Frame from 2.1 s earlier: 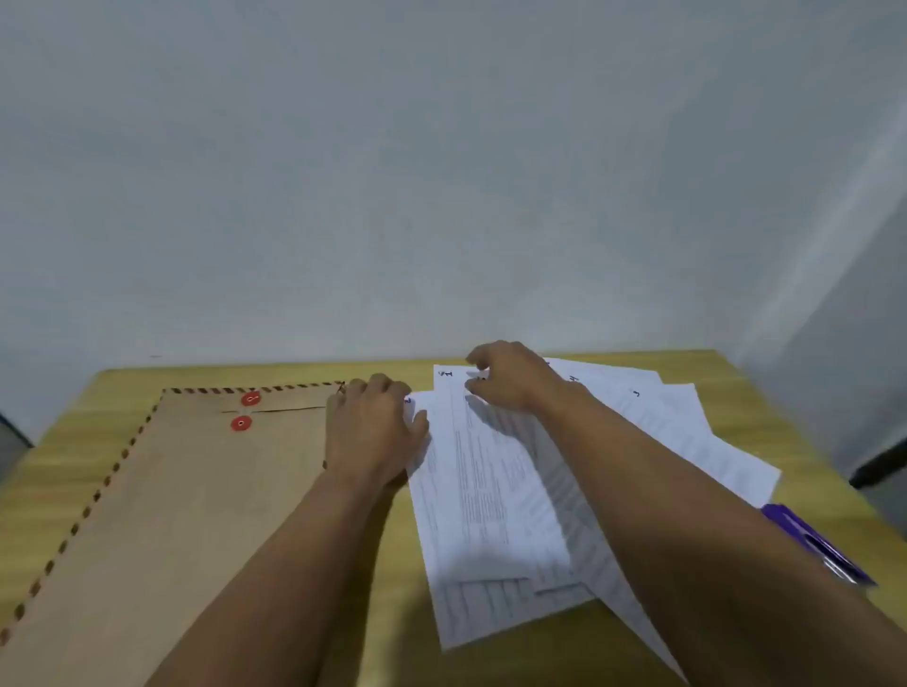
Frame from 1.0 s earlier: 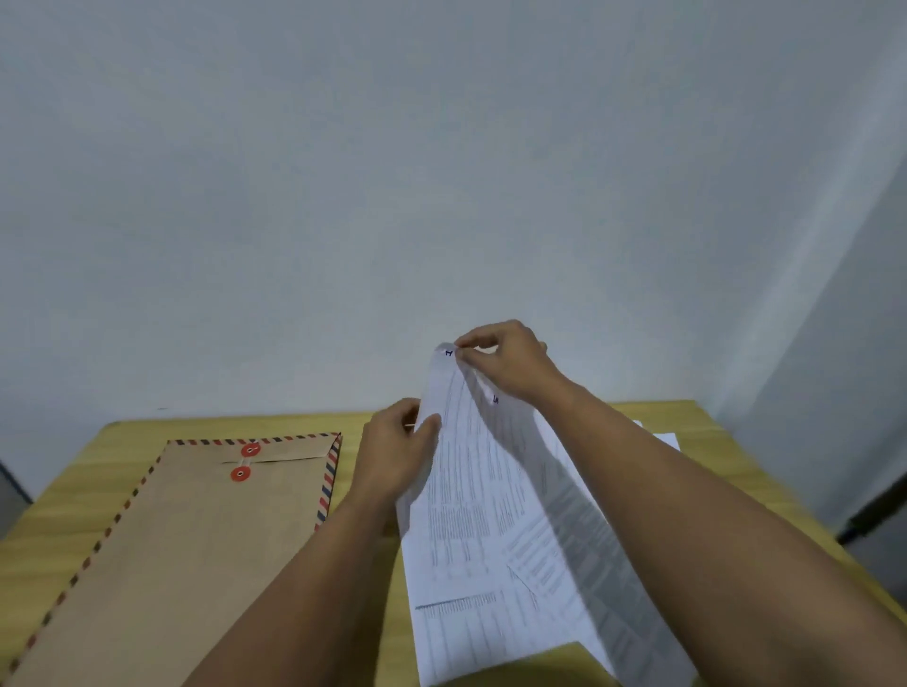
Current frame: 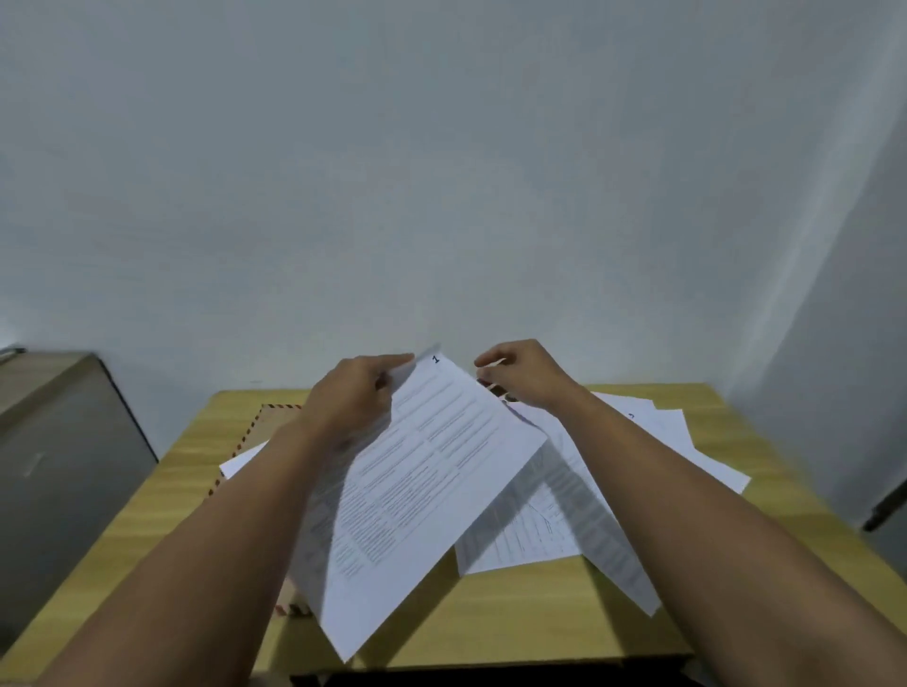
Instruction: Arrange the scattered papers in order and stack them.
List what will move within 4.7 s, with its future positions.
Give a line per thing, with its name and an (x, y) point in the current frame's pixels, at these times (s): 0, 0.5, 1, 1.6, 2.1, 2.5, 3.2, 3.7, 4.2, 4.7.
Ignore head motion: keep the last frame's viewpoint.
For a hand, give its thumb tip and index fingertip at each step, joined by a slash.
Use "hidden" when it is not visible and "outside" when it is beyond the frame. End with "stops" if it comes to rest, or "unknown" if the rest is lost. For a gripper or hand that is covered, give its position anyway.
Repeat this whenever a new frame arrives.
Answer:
printed sheet numbered 1: (380, 489) (349, 511) (354, 504) (325, 470) (409, 468) (438, 472) (471, 526) (461, 517) (464, 517) (468, 524)
printed sheet numbered 2: (513, 496) (513, 496) (489, 483) (454, 386) (481, 435) hidden hidden hidden hidden hidden
left hand: (380, 381)/(411, 354) (345, 434)/(378, 411) (352, 428)/(380, 407) (326, 378)/(365, 341) (384, 340)/(418, 295) (417, 353)/(453, 312) (463, 424)/(481, 399) (464, 435)/(483, 416) (462, 439)/(477, 419) (467, 445)/(483, 432)
right hand: (484, 375)/(480, 371) (455, 429)/(439, 403) (455, 403)/(452, 412) (457, 295)/(449, 300) (490, 290)/(485, 293) (504, 317)/(493, 322) (531, 426)/(528, 408) (559, 417)/(548, 409) (632, 419)/(625, 408) (638, 451)/(649, 421)

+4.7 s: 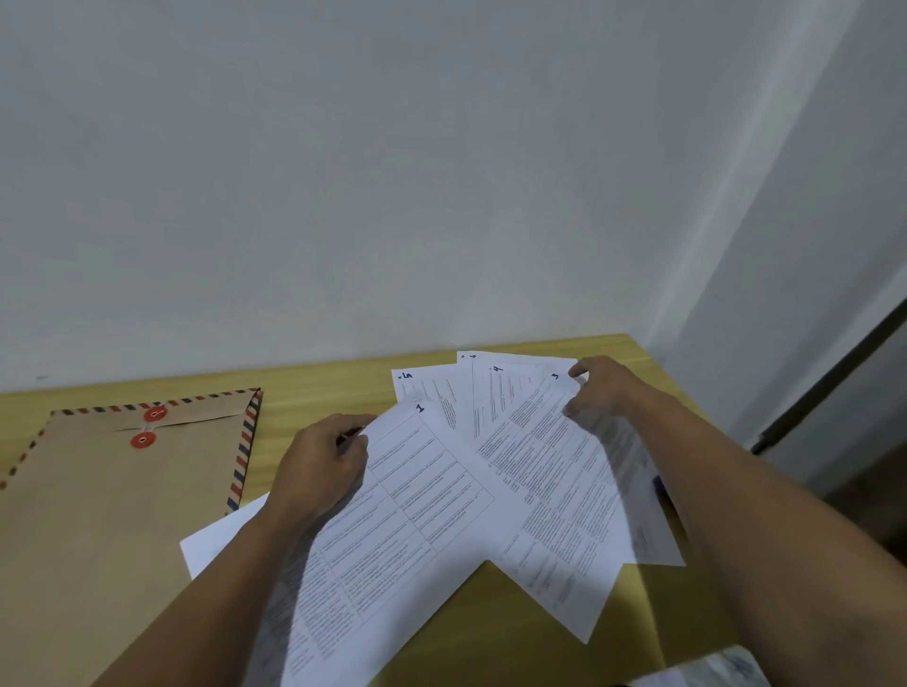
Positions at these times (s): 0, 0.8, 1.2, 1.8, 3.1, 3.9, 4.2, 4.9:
printed sheet numbered 1: (361, 545) (339, 527) (343, 502) (357, 489) (370, 535) (378, 529) (377, 526) (368, 545)
printed sheet numbered 3: (564, 489) (565, 429) (478, 503) hidden hidden hidden hidden hidden
printed sheet numbered 4: (553, 442) (553, 442) (553, 442) (553, 442) (553, 442) (553, 442) (558, 467) (519, 404)
left hand: (358, 439)/(379, 420) (330, 373)/(363, 354) (306, 340)/(340, 306) (296, 333)/(324, 303) (359, 448)/(397, 412) (366, 441)/(395, 399) (368, 438)/(392, 396) (366, 433)/(380, 427)
right hand: (563, 420)/(574, 382) (563, 267)/(550, 270) (466, 275)/(446, 276) (440, 289)/(427, 297) (536, 388)/(524, 357) (520, 402)/(513, 364) (523, 365)/(521, 371) (524, 296)/(520, 296)

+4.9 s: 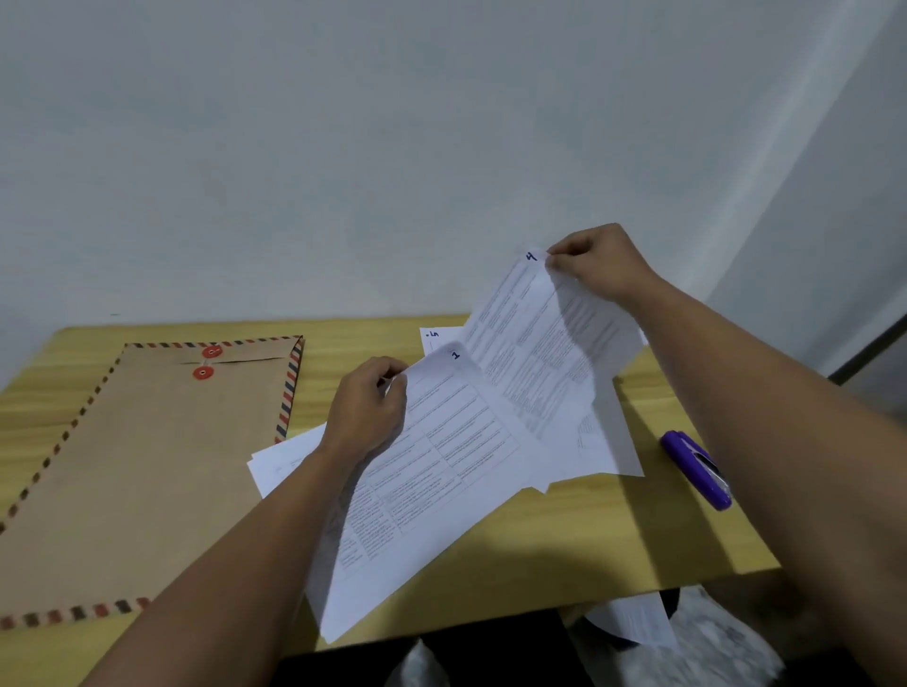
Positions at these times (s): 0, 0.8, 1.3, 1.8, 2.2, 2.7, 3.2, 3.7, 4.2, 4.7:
printed sheet numbered 1: (397, 475) (407, 497) (396, 530) (385, 484) (386, 450) (380, 458) (364, 423) (392, 419) (425, 430) (420, 446)
printed sheet numbered 5: (503, 399) (503, 399) (503, 399) (503, 399) (502, 413) (503, 393) (475, 289) hidden hidden hidden
left hand: (399, 378)/(411, 374) (379, 367)/(391, 375) (380, 407)/(400, 373) (371, 392)/(399, 371) (373, 370)/(396, 341) (365, 368)/(384, 359) (340, 293)/(358, 295) (356, 266)/(372, 226) (373, 283)/(397, 269) (400, 339)/(427, 307)
right hand: (551, 260)/(547, 261) (483, 337)/(471, 344) (475, 410)/(460, 385) (479, 357)/(471, 348) (455, 344)/(432, 327) (454, 284)/(451, 296) (476, 171)/(473, 188) (495, 183)/(481, 209) (501, 279)/(495, 265) (496, 315)/(485, 310)

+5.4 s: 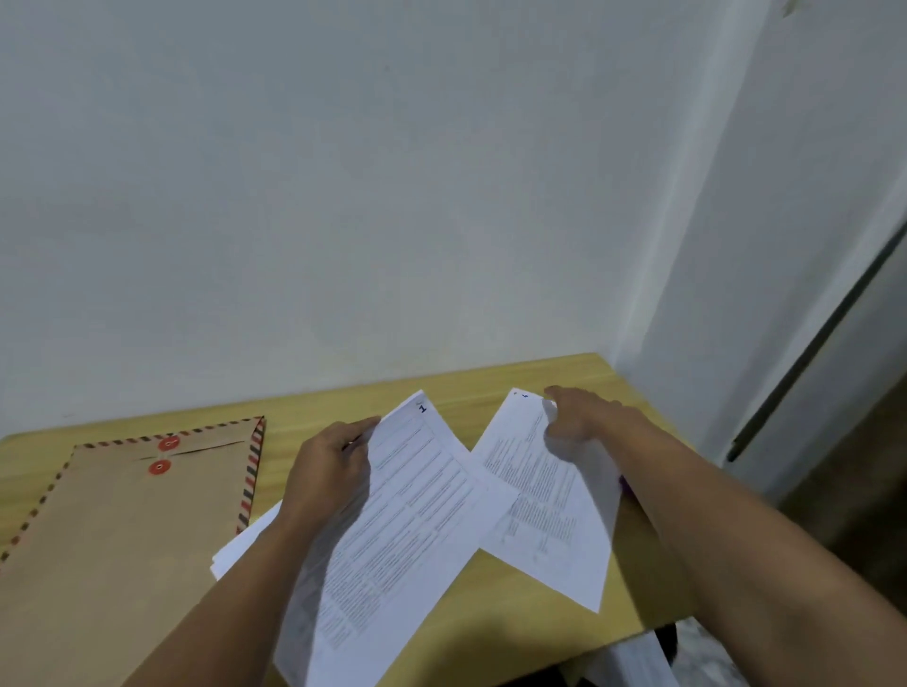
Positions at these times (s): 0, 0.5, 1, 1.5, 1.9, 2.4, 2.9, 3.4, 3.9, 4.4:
printed sheet numbered 1: (371, 538) (371, 535) (366, 513) (357, 457) (354, 469) (366, 480) (367, 493) (375, 494) (383, 482) (431, 387)
printed sheet numbered 6: (541, 493) (536, 493) (479, 406) (415, 397) hidden hidden hidden hidden hidden hidden
left hand: (359, 447)/(378, 419) (353, 454)/(377, 435) (334, 417)/(358, 401) (300, 345)/(318, 309) (305, 345)/(325, 313) (301, 360)/(326, 318) (318, 378)/(335, 292) (328, 384)/(343, 299) (329, 363)/(347, 294) (329, 315)/(312, 229)
right hand: (558, 444)/(551, 405) (550, 424)/(545, 399) (512, 333)/(505, 342) (456, 305)/(438, 317) (452, 317)/(434, 322) (437, 356)/(427, 319) (455, 340)/(431, 290) (456, 340)/(429, 297) (468, 345)/(458, 317) (519, 306)/(512, 289)

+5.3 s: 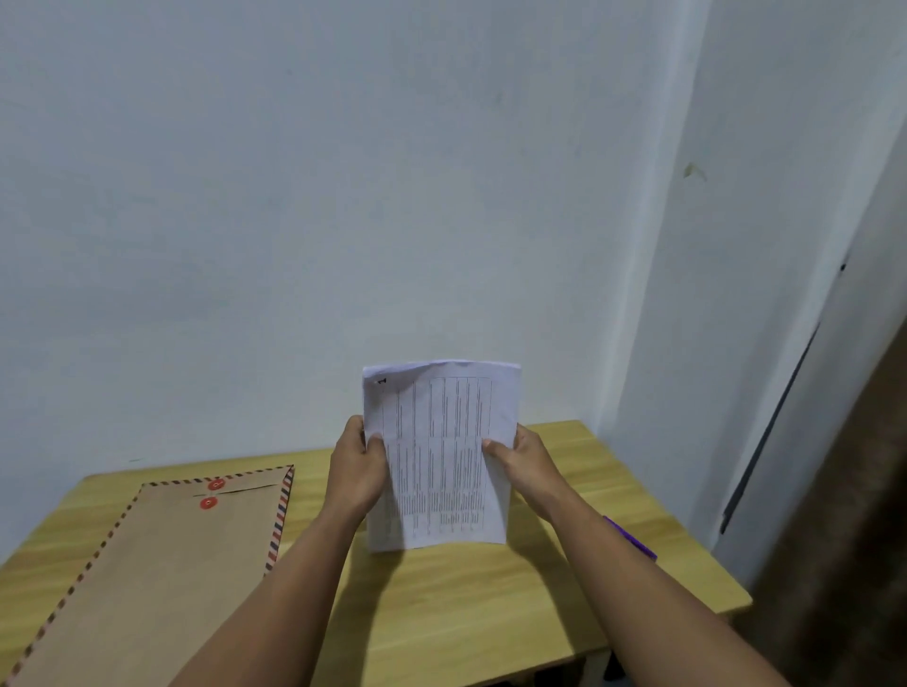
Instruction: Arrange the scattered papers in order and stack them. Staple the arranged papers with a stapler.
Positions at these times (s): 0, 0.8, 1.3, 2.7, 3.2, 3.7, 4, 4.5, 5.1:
printed sheet numbered 1: (439, 456) (401, 548) (403, 565) (415, 571) stops
purple stapler: (631, 540) (631, 540) (631, 540) (501, 451) (508, 475) (496, 479) (494, 482) (500, 477) (500, 489)
left hand: (372, 434)/(379, 440) (389, 424)/(410, 431) (421, 504)/(445, 470) (441, 526)/(443, 496) (438, 523)/(445, 487) (437, 523)/(451, 485) (438, 524)/(453, 485) (438, 528)/(455, 484) (439, 528)/(463, 485)
right hand: (487, 441)/(476, 428) (459, 398)/(459, 415) (475, 486)/(474, 498) (513, 471)/(498, 477) (513, 453)/(501, 491) (490, 496)/(489, 494) (492, 501)/(488, 499) (502, 466)/(495, 486) (497, 507)/(500, 505)

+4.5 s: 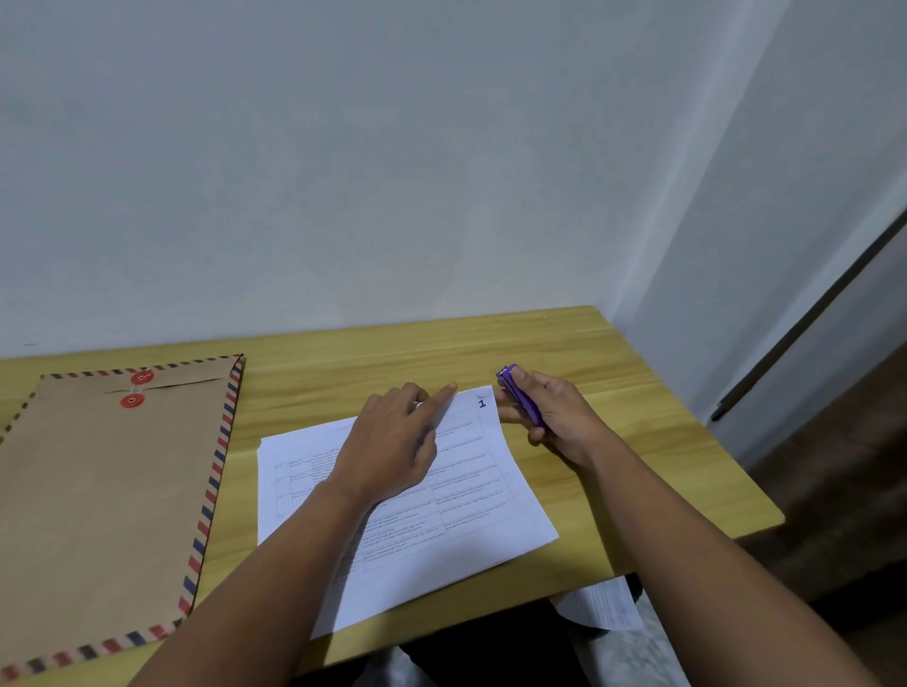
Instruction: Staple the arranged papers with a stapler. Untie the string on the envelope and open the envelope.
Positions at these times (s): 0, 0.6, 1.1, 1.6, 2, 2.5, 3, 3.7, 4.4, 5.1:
printed sheet numbered 1: (397, 499) (397, 499) (397, 499) (397, 499) (397, 499) (397, 499) (414, 491) (449, 475) stops
purple stapler: (522, 398) (518, 411) (517, 421) (511, 414) (505, 411) (503, 412) (574, 398) (603, 424) stops
brown string-tie envelope with striped border: (95, 499) (95, 499) (95, 499) (95, 499) (95, 499) (95, 499) (95, 499) (95, 499) (147, 504) (177, 595)
left hand: (426, 436)/(448, 385) (427, 436)/(459, 387) (423, 435)/(454, 383) (426, 436)/(451, 386) (424, 436)/(449, 390) (426, 436)/(450, 393) (445, 433)/(470, 397) (265, 394)/(266, 358) (93, 421)/(84, 393) (115, 511)/(105, 466)
right hand: (511, 367)/(498, 388) (501, 415)/(502, 410) (503, 439)/(496, 421) (496, 432)/(491, 416) (491, 423)/(490, 413) (491, 421)/(495, 416) (550, 407)/(578, 407) (426, 370)/(450, 357) (135, 425)/(171, 380) (171, 494)/(208, 454)

